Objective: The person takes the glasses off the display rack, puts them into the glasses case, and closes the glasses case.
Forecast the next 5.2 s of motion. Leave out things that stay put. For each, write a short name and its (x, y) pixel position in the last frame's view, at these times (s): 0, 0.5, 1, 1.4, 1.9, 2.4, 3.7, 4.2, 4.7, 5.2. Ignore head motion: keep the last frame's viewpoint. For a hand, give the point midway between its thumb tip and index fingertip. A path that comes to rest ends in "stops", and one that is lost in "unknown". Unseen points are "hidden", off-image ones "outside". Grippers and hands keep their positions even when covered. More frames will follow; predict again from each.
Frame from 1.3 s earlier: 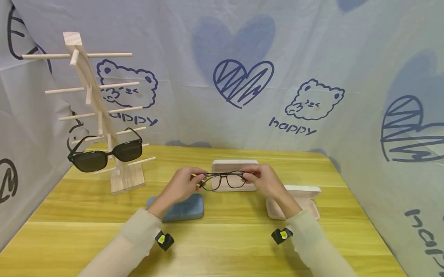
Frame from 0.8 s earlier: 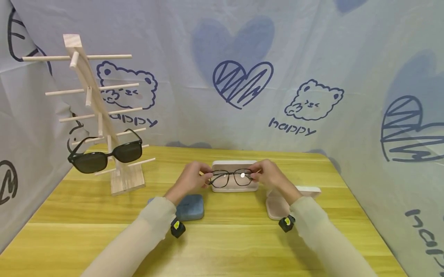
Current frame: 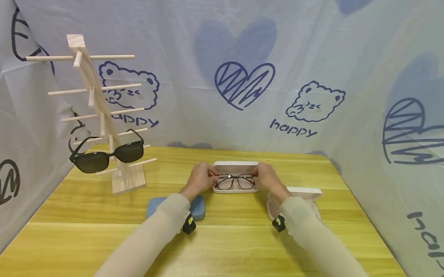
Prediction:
left hand: (218, 175) (217, 174) (213, 173) (214, 159) (215, 161) (216, 162) (217, 169) (217, 171) (217, 179) (216, 178)
right hand: (250, 176) (249, 178) (254, 173) (254, 160) (249, 162) (250, 165) (250, 173) (251, 176) (251, 181) (250, 180)

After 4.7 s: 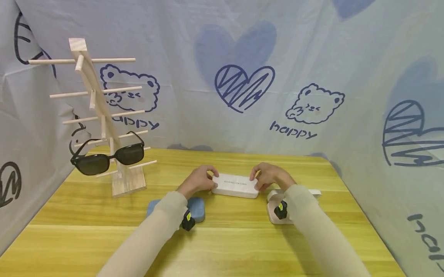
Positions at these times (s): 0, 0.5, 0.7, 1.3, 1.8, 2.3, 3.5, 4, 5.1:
black sunglasses: (111, 158) (111, 158) (111, 158) (111, 158) (111, 158) (111, 158) (111, 158) (112, 158) (121, 157)
left hand: (217, 180) (216, 180) (216, 180) (208, 169) (196, 162) (178, 162) (87, 152) (82, 151) (86, 154)
right hand: (251, 183) (251, 182) (251, 182) (243, 165) (224, 157) (204, 152) (149, 146) (146, 144) (153, 138)

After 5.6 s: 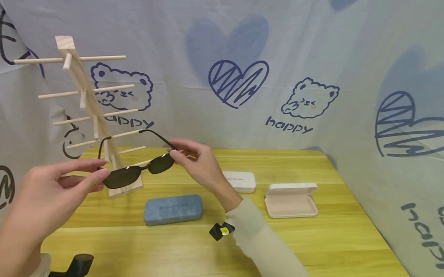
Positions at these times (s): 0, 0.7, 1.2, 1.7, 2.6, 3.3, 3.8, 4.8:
black sunglasses: (144, 168) (186, 181) (201, 186) (206, 190) stops
left hand: (112, 165) (163, 172) (178, 174) (185, 179) (188, 176) (188, 174) (188, 175) (191, 181)
right hand: (171, 148) (210, 163) (221, 168) (226, 173) (227, 176) (226, 179) stops

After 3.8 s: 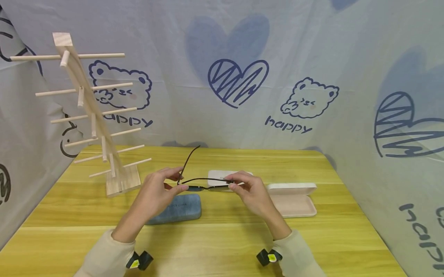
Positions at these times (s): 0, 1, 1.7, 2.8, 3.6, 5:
black sunglasses: (207, 187) (207, 188) (209, 190) (242, 197) (282, 201) (288, 204)
left hand: (187, 174) (190, 181) (194, 185) (223, 190) (257, 195) (265, 194)
right hand: (224, 180) (223, 179) (227, 180) (256, 183) (293, 186) (302, 195)

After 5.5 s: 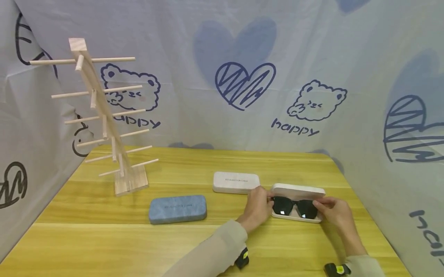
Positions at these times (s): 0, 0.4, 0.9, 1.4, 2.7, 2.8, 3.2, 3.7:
left hand: (269, 195) (263, 185) (274, 181) (274, 184) (274, 190) (274, 191) (274, 193) (273, 198)
right hand: (310, 199) (316, 196) (316, 187) (315, 190) (313, 197) (313, 198) (311, 199) (311, 203)

